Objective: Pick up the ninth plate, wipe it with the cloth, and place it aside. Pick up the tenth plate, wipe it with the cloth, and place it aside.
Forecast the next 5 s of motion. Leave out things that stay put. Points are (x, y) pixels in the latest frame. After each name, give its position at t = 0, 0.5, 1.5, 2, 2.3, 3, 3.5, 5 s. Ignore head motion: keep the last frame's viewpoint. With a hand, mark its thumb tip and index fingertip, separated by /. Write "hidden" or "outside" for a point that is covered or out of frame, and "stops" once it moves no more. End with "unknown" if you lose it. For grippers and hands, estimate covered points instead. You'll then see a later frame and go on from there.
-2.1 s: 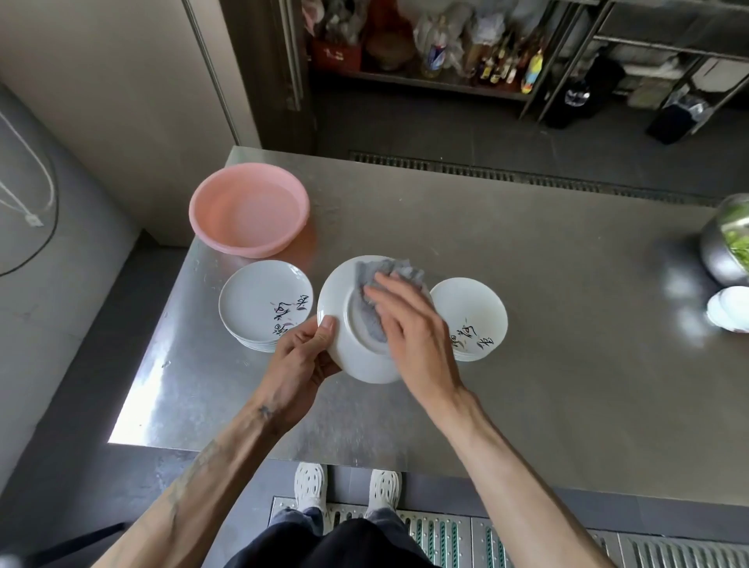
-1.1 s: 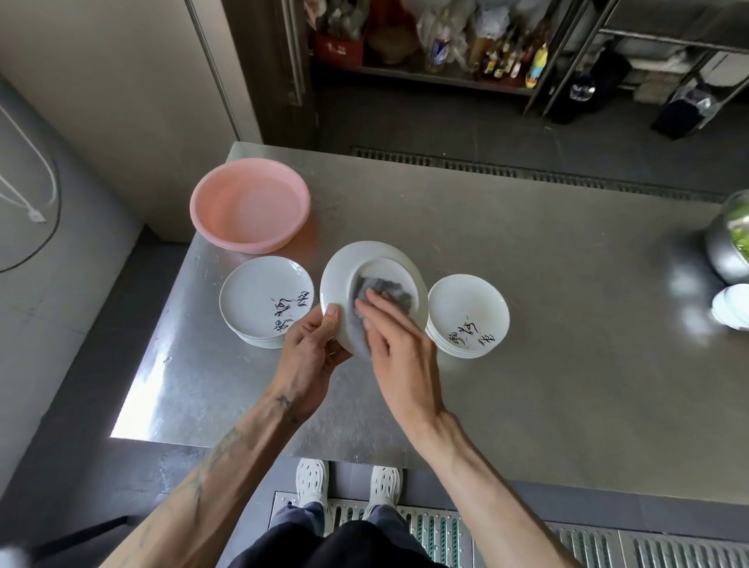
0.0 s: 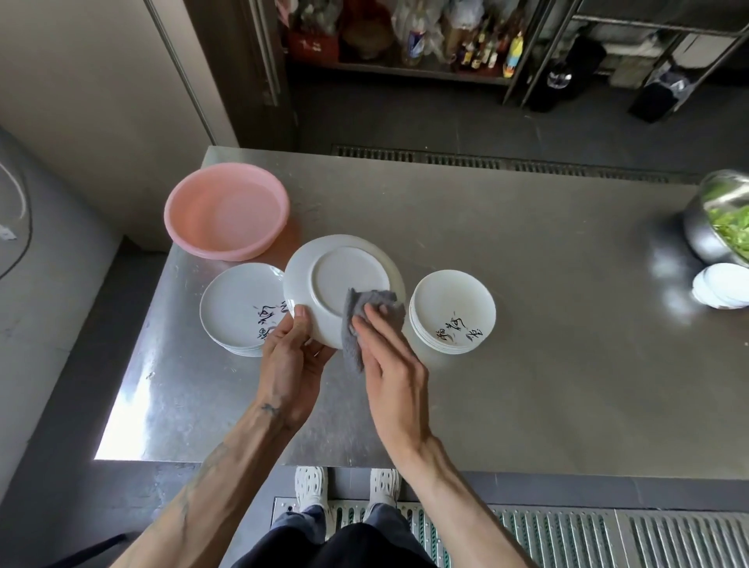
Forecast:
gray cloth: (369, 316) (397, 278) (420, 306) (472, 316) (495, 320) (491, 323) (397, 311) (391, 345)
white plate with calligraphy: (344, 292) (367, 321) (387, 323) (418, 305) (448, 308) (453, 308) stops
white plate with calligraphy: (246, 305) (246, 305) (246, 305) (246, 305) (246, 305) (246, 305) (246, 305) (352, 349)
left hand: (305, 307)/(329, 300) (328, 323)/(347, 326) (361, 337)/(351, 353) (396, 337)/(390, 288) (428, 347)/(405, 288) (437, 343)/(413, 295) (339, 326)/(335, 308) (316, 362)/(314, 333)
right hand: (372, 342)/(364, 316) (410, 279)/(396, 261) (415, 292)/(414, 288) (470, 317)/(476, 321) (490, 319)/(500, 328) (493, 331)/(494, 312) (401, 318)/(395, 301) (389, 347)/(384, 334)

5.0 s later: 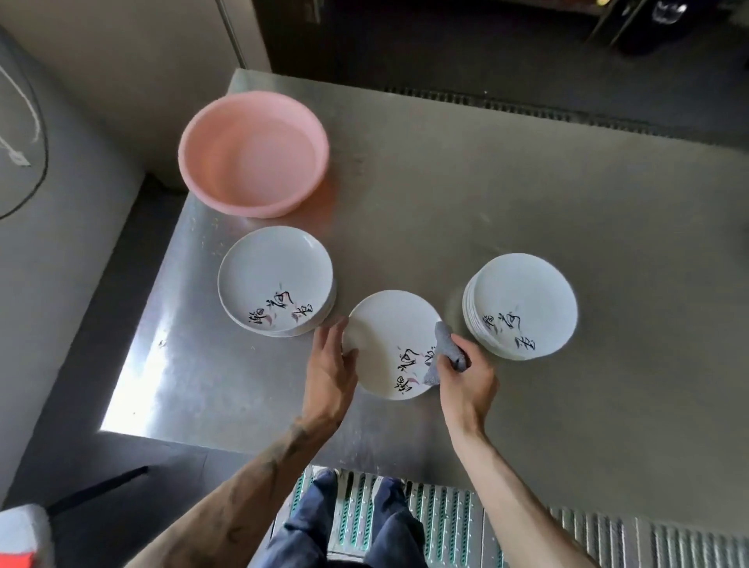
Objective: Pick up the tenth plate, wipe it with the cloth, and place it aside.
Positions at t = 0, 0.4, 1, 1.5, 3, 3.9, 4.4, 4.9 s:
gray cloth: (445, 349) (429, 337) (381, 322) (403, 314) (376, 353) (420, 330) (380, 365) (384, 373)
left hand: (348, 354)/(349, 319) (385, 383)/(350, 323) (390, 392)/(347, 323) (390, 392)/(345, 321) (390, 394)/(348, 324) (392, 396)/(346, 323) (388, 401)/(346, 323) (388, 401)/(349, 321)
right hand: (441, 350)/(438, 336) (428, 344)/(433, 330) (380, 334)/(380, 315) (406, 330)/(406, 309) (374, 366)/(372, 352) (428, 353)/(422, 337) (384, 385)/(375, 371) (386, 392)/(374, 378)

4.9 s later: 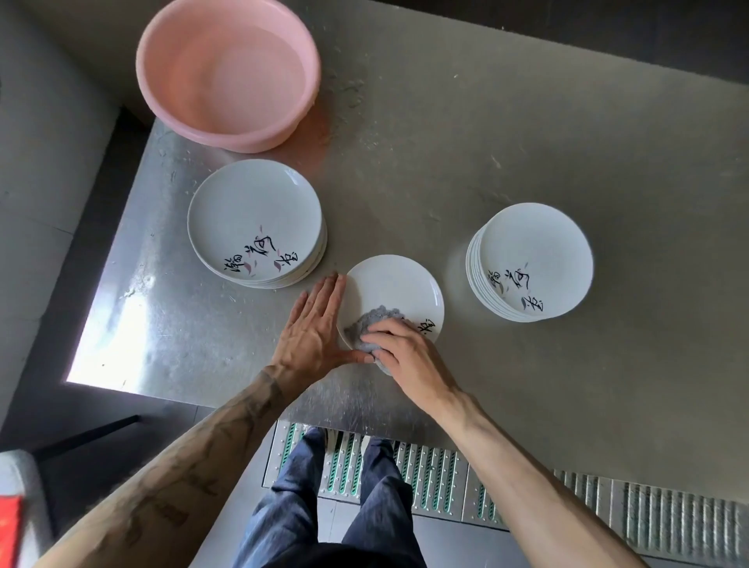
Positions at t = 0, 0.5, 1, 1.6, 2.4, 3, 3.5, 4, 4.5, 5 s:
gray cloth: (376, 330) (402, 323) (421, 308) (427, 339) (461, 322) (429, 273) (455, 279) (427, 269) (392, 283) (399, 300)
white plate with calligraphy: (390, 309) (392, 311) (392, 313) (394, 313) (405, 305) (418, 334) (425, 330) (440, 337) (424, 333) (416, 316)
left hand: (379, 360)/(338, 273) (381, 361)/(340, 273) (382, 361)/(342, 272) (382, 363)/(344, 274) (382, 343)/(392, 314) (396, 326)/(410, 330) (382, 324)/(404, 323) (402, 321)/(424, 323) (387, 320)/(406, 323) (373, 314)/(398, 310)
right hand: (377, 350)/(365, 336) (411, 350)/(397, 333) (434, 337)/(419, 316) (426, 358)/(427, 334) (462, 325)/(466, 311) (442, 291)/(436, 262) (470, 292)/(464, 262) (449, 291)/(434, 258) (413, 310)/(394, 281) (412, 336)/(398, 300)

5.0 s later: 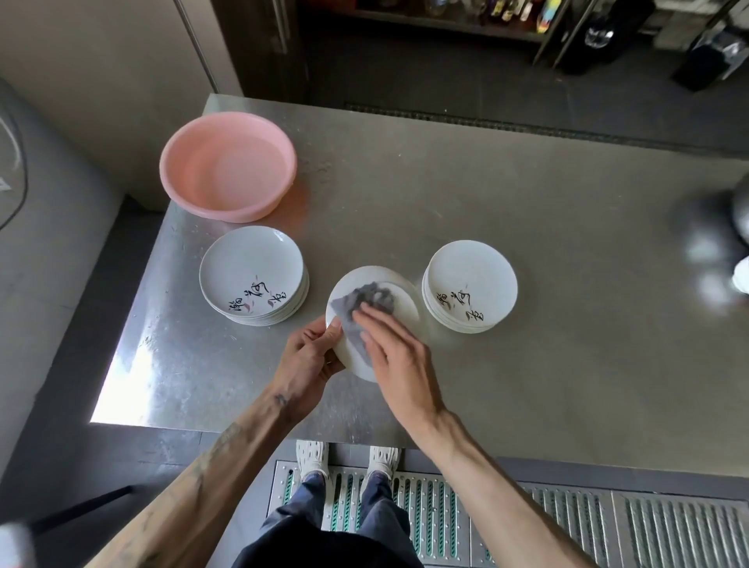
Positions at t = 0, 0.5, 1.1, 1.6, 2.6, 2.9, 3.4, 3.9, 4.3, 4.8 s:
gray cloth: (360, 310) (373, 299) (406, 298) (391, 319) (360, 315) (402, 313) (400, 266) (447, 298) (495, 297) (513, 298)
white plate with calligraphy: (376, 323) (373, 320) (366, 315) (363, 299) (359, 294) (362, 301) (376, 328) (390, 297) (438, 287) (467, 285)
left hand: (343, 324)/(362, 320) (339, 318)/(358, 318) (331, 313)/(347, 310) (334, 302)/(353, 298) (329, 306)/(347, 298) (327, 308)/(346, 301) (354, 321)/(365, 335) (387, 326)/(399, 312) (436, 334)/(429, 275) (455, 331)/(439, 260)
right hand: (372, 336)/(359, 310) (386, 321)/(373, 296) (413, 306)/(407, 287) (395, 333)/(389, 311) (365, 346)/(358, 317) (409, 330)/(410, 308) (409, 266)/(400, 257) (445, 297)/(453, 292) (498, 300)/(501, 299) (513, 306)/(514, 290)

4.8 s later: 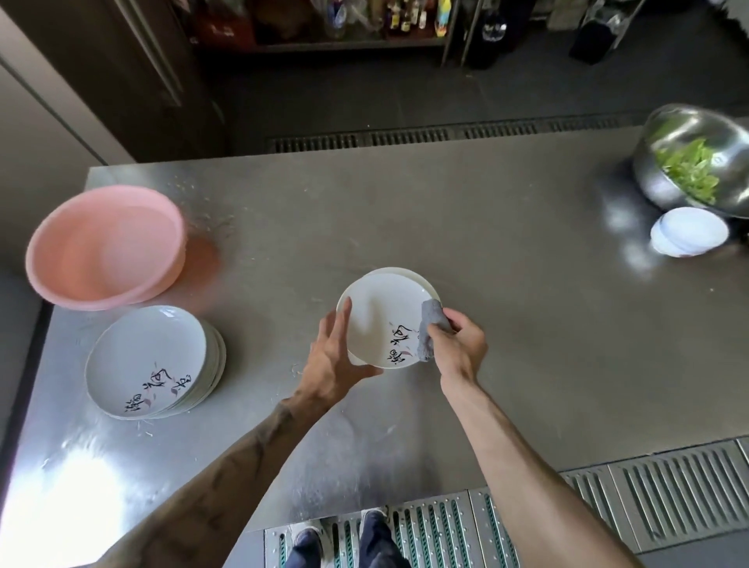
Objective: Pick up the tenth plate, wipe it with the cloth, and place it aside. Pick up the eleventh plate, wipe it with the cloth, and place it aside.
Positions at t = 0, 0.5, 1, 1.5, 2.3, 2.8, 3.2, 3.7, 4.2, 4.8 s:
gray cloth: (432, 324) (441, 316) (375, 328) (191, 343) (200, 348) (326, 382) (315, 374) (268, 376) (298, 359) (265, 373)
white plate with calligraphy: (146, 361) (146, 361) (146, 361) (149, 361) (164, 361) (293, 393) stops
left hand: (379, 374)/(347, 303) (389, 364)/(358, 300) (343, 359)/(318, 320) (109, 394)/(80, 374) (112, 398)/(100, 379) (251, 428)/(239, 389) (284, 432)/(243, 386) (289, 437)/(241, 382) stops
right hand: (433, 334)/(431, 316) (444, 326)/(445, 302) (379, 337)/(380, 309) (203, 350)/(191, 341) (209, 356)/(205, 345) (330, 392)/(329, 369) (319, 386)/(318, 366) (268, 391)/(267, 369) (301, 373)/(298, 355) (268, 389)/(259, 372)

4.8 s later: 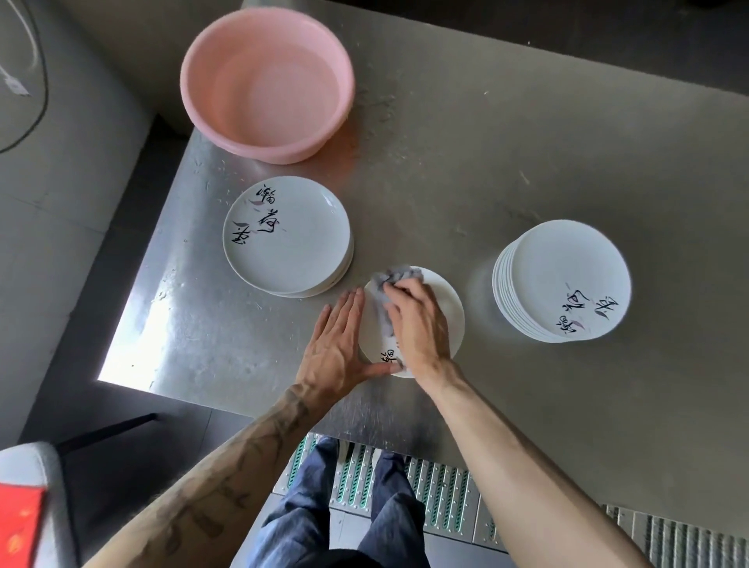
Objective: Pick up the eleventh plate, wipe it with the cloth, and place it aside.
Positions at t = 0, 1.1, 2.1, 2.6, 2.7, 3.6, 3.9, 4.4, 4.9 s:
gray cloth: (392, 290) (377, 309) (431, 293) (438, 339) (434, 353) (402, 345) (396, 344) (438, 288) (454, 360)
left hand: (403, 367)/(357, 293) (397, 371)/(354, 293) (402, 374)/(358, 289) (405, 375)/(361, 290) (405, 377)/(363, 289) (406, 379)/(365, 288) (400, 379)/(366, 288) (402, 378)/(368, 288) (406, 382)/(400, 315)
right hand: (391, 309)/(386, 286) (375, 331)/(367, 313) (444, 315)/(433, 293) (442, 360)/(436, 336) (434, 374)/(428, 350) (405, 369)/(395, 353) (396, 369)/(388, 346) (454, 312)/(443, 293) (455, 370)/(455, 348)

